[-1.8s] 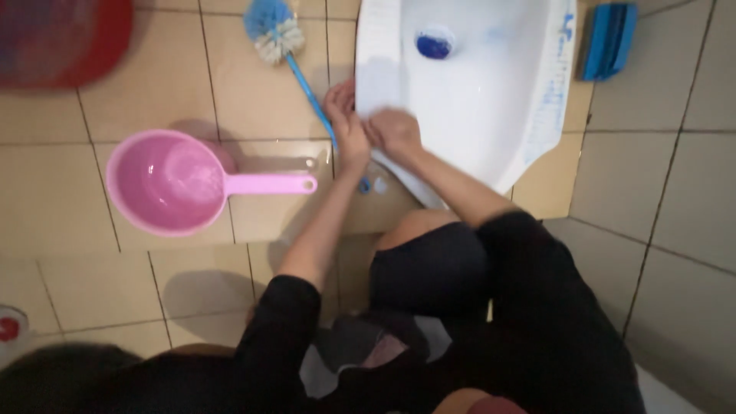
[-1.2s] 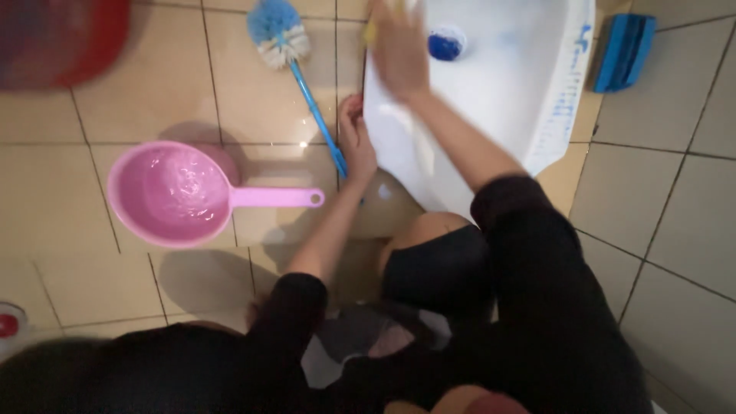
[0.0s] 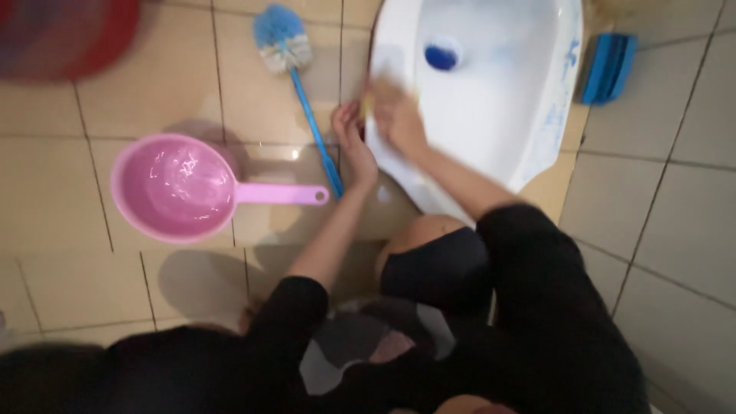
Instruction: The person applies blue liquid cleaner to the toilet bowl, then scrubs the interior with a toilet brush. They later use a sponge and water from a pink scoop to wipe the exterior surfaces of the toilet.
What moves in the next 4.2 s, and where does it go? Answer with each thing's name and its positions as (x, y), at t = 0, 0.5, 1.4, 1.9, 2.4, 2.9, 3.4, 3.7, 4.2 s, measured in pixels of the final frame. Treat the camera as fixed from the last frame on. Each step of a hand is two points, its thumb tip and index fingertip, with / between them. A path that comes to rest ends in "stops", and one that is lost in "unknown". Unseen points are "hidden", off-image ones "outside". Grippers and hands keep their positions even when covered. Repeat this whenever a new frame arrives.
yellow sponge: (375, 101) (418, 42) outside hidden hidden hidden outside outside hidden
left hand: (352, 121)/(351, 104) (392, 124)/(361, 101) (391, 122)/(367, 92) (392, 119)/(368, 88) (389, 119)/(366, 89) (385, 126)/(363, 97) (389, 126)/(367, 95) (387, 129)/(366, 101) (373, 134)/(363, 124)
right hand: (382, 110)/(376, 94) outside outside outside outside outside outside outside (353, 55)/(359, 51)

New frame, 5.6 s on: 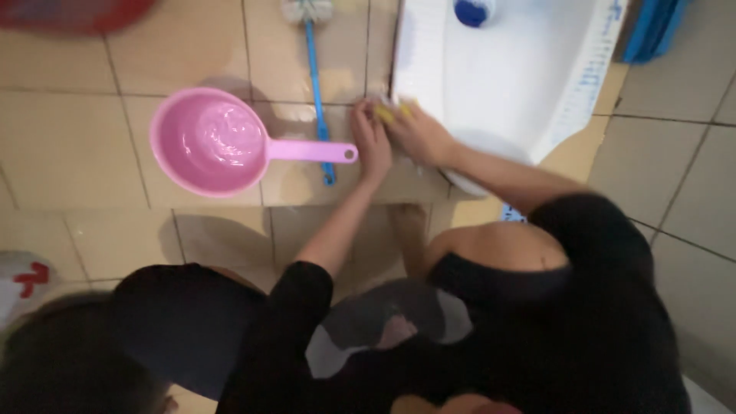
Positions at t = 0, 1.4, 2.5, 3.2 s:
yellow sponge: (392, 112) (574, 125) (592, 30) (581, 79)
left hand: (376, 112)/(371, 99) (428, 85)/(406, 48) (435, 79)/(414, 37) (434, 81)/(414, 39)
right hand: (408, 149)/(396, 131) (547, 133)/(556, 138) (575, 66)/(595, 44) (587, 76)/(595, 65)

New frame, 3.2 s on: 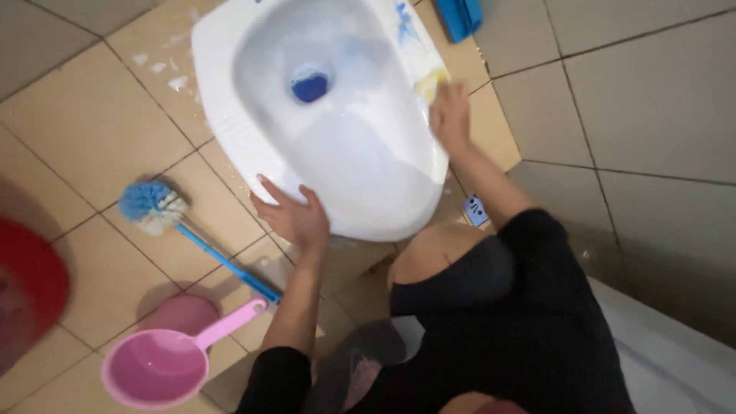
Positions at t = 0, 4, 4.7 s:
yellow sponge: (431, 85) hidden (464, 141)

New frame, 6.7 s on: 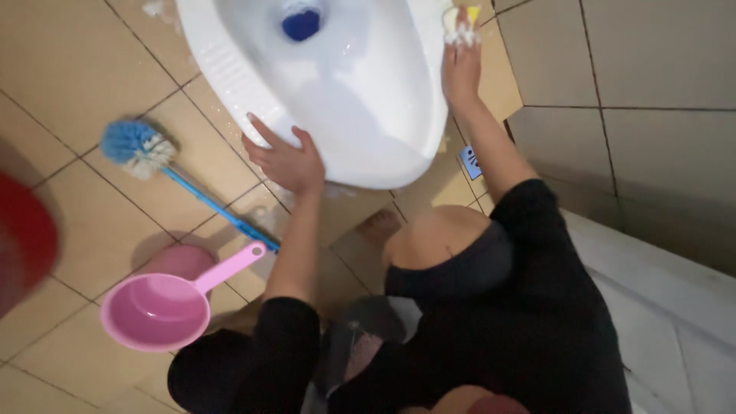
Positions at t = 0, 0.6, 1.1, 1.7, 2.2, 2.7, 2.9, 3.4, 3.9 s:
yellow sponge: (461, 22) (468, 10) (435, 36) outside outside outside outside hidden hidden
left hand: (298, 131)/(252, 120) (297, 125)/(251, 112) (298, 121)/(252, 108) (300, 116)/(251, 102) (305, 112)/(259, 99) (308, 111)/(262, 99) (309, 112)/(264, 99) stops
right hand: (446, 61)/(457, 28) (453, 48)/(458, 25) (423, 51)/(427, 15) outside outside outside outside outside outside

